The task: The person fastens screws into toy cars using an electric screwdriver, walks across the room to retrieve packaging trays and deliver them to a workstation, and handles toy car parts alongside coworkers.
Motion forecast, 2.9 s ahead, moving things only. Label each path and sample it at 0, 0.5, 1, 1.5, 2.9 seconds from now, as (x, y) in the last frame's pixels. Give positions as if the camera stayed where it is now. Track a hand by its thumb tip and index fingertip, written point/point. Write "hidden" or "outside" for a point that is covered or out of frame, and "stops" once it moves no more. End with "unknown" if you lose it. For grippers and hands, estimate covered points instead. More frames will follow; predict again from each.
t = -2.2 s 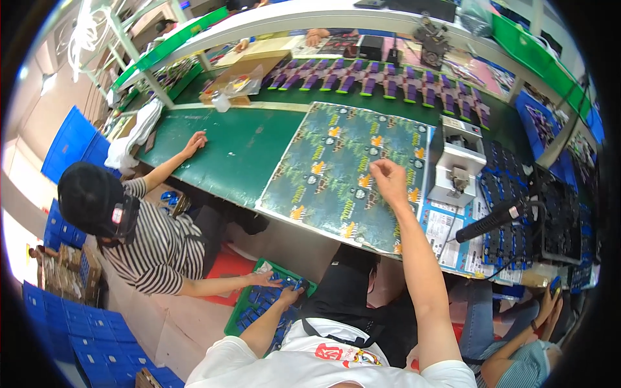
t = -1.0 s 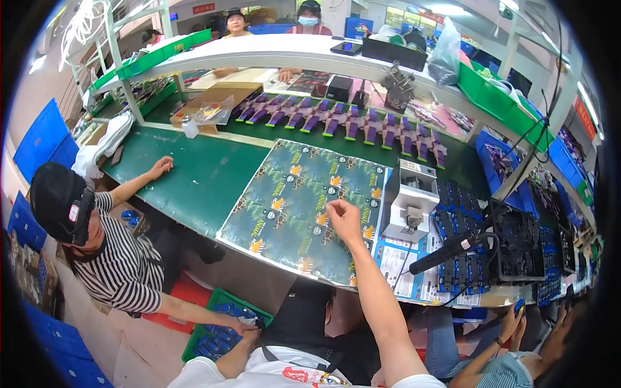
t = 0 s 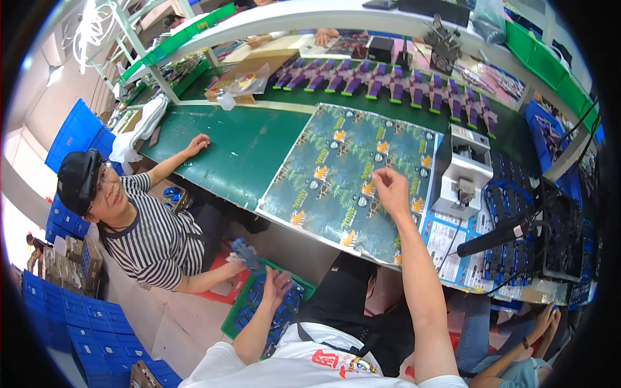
left hand: (269, 269)/(279, 270) (304, 289)/(307, 292) (303, 293)/(304, 293) (270, 226)/(270, 226) (334, 128)/(381, 114)
right hand: (374, 176)/(375, 176) (374, 171)/(374, 173) (361, 180)/(362, 178) (355, 176)/(357, 183) (400, 150)/(372, 159)

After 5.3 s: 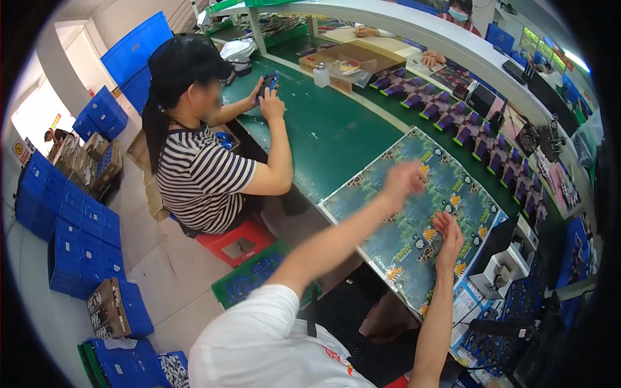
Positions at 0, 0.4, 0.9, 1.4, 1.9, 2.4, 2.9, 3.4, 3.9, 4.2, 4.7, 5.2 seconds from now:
left hand: (416, 165)/(418, 169) (436, 184)/(446, 198) (444, 199)/(450, 211) (416, 168)/(440, 186) (425, 172)/(445, 192) (430, 173)/(446, 193) (437, 179)/(448, 197) (440, 180)/(448, 199) (441, 181)/(449, 200) (430, 176)/(443, 194) stops
right hand: (454, 220)/(444, 213) (435, 217)/(428, 218) (438, 219)/(433, 220) (427, 222)/(426, 220) (428, 220)/(428, 218) (427, 219)/(426, 221) (427, 219)/(425, 221) (428, 219)/(426, 221) (428, 220)/(427, 222) (423, 217)/(421, 224) stops

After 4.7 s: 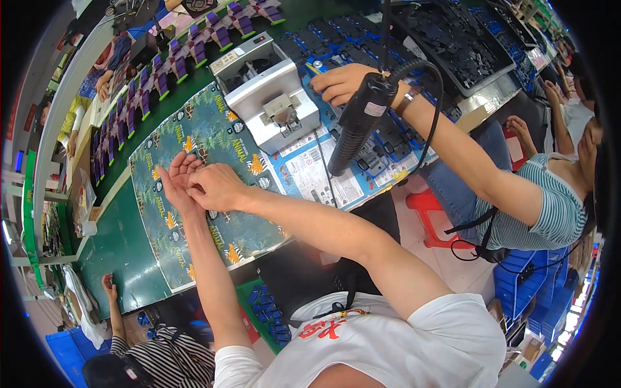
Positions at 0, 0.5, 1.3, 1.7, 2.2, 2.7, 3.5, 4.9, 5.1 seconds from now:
left hand: (157, 170)/(183, 154) (157, 170)/(184, 154) (159, 169)/(187, 153) (158, 169)/(186, 153) (158, 170)/(185, 154) (158, 169)/(185, 154) (160, 168)/(187, 153) (146, 174)/(178, 142) (156, 153)/(189, 135)
right hand: (193, 191)/(198, 191) (193, 191)/(199, 191) (192, 189)/(193, 187) (194, 189)/(190, 188) (193, 189)/(194, 188) (192, 189)/(193, 186) (194, 188)/(197, 189) (199, 176)/(215, 176) (206, 163)/(218, 168)

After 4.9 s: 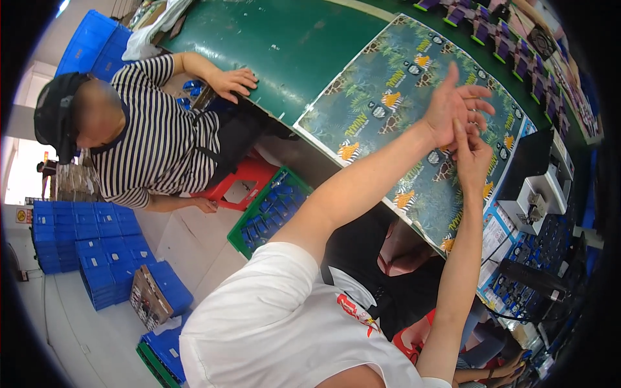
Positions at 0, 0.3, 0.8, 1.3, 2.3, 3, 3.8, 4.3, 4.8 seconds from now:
left hand: (446, 63)/(487, 98) (470, 73)/(492, 108) (501, 124)/(494, 129) (475, 117)/(474, 120) (479, 157)/(471, 140) (438, 196)/(441, 178) (396, 342)/(400, 329) (423, 368)/(425, 358) outside
right hand: (457, 126)/(454, 139) (469, 130)/(462, 141) (482, 151)/(482, 149) (446, 143)/(452, 144) (394, 283)/(396, 277) (279, 334)/(273, 326) (287, 379)/(288, 375) (302, 387)/(301, 385) outside

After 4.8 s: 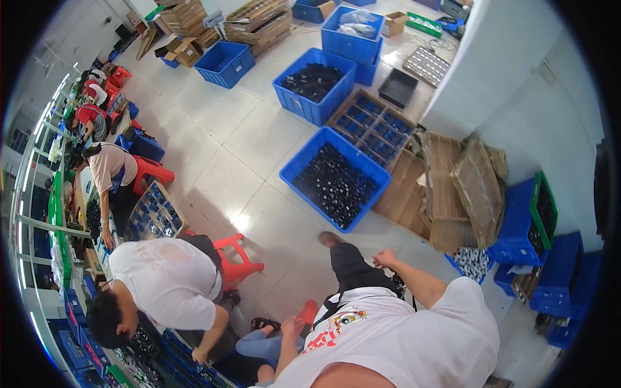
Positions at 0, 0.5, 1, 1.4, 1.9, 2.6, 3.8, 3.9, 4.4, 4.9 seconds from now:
left hand: (294, 316)/(297, 318) (251, 268)/(251, 271) (194, 201)/(194, 204) (159, 144)/(162, 148) (151, 121)/(153, 123) (138, 99)/(140, 100) (130, 73)/(131, 75) (131, 72)/(132, 73) (130, 60)/(130, 61) (139, 48)/(140, 49)
right hand: (372, 256)/(372, 260) (291, 172)/(294, 177) (249, 144)/(253, 148) (230, 119)/(233, 123) (186, 65)/(187, 69) (175, 69)/(177, 70) (151, 48)/(152, 50) (149, 44)/(149, 46) (154, 44)/(154, 45) (160, 28)/(161, 29)

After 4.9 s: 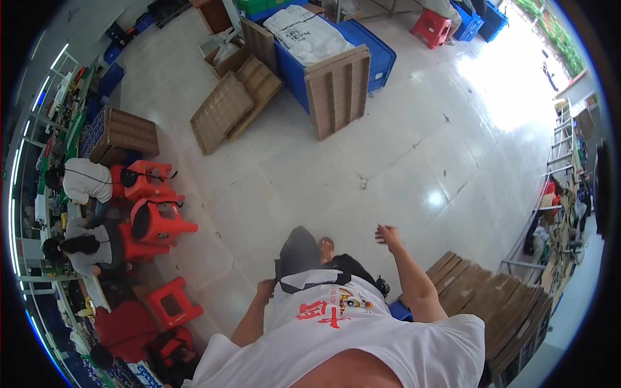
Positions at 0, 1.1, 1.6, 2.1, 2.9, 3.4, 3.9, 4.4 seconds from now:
stack of brown cardboard trays: (339, 92) (339, 92) (353, 94) (359, 97) (341, 87) (347, 102) (312, 167) (278, 293)
left hand: (276, 280)/(277, 282) (345, 238)/(348, 244) (366, 206)/(367, 213) (397, 211)/(397, 215) (414, 201)/(415, 203) (408, 201)/(409, 202) (411, 219)/(412, 215) (388, 315)/(389, 310)
right hand: (378, 226)/(377, 232) (353, 89)/(353, 85) (361, 84)/(354, 80) (371, 89)/(365, 84) (349, 75)/(333, 62) (356, 86)/(344, 77) (323, 143)/(302, 137) (278, 282)/(257, 288)

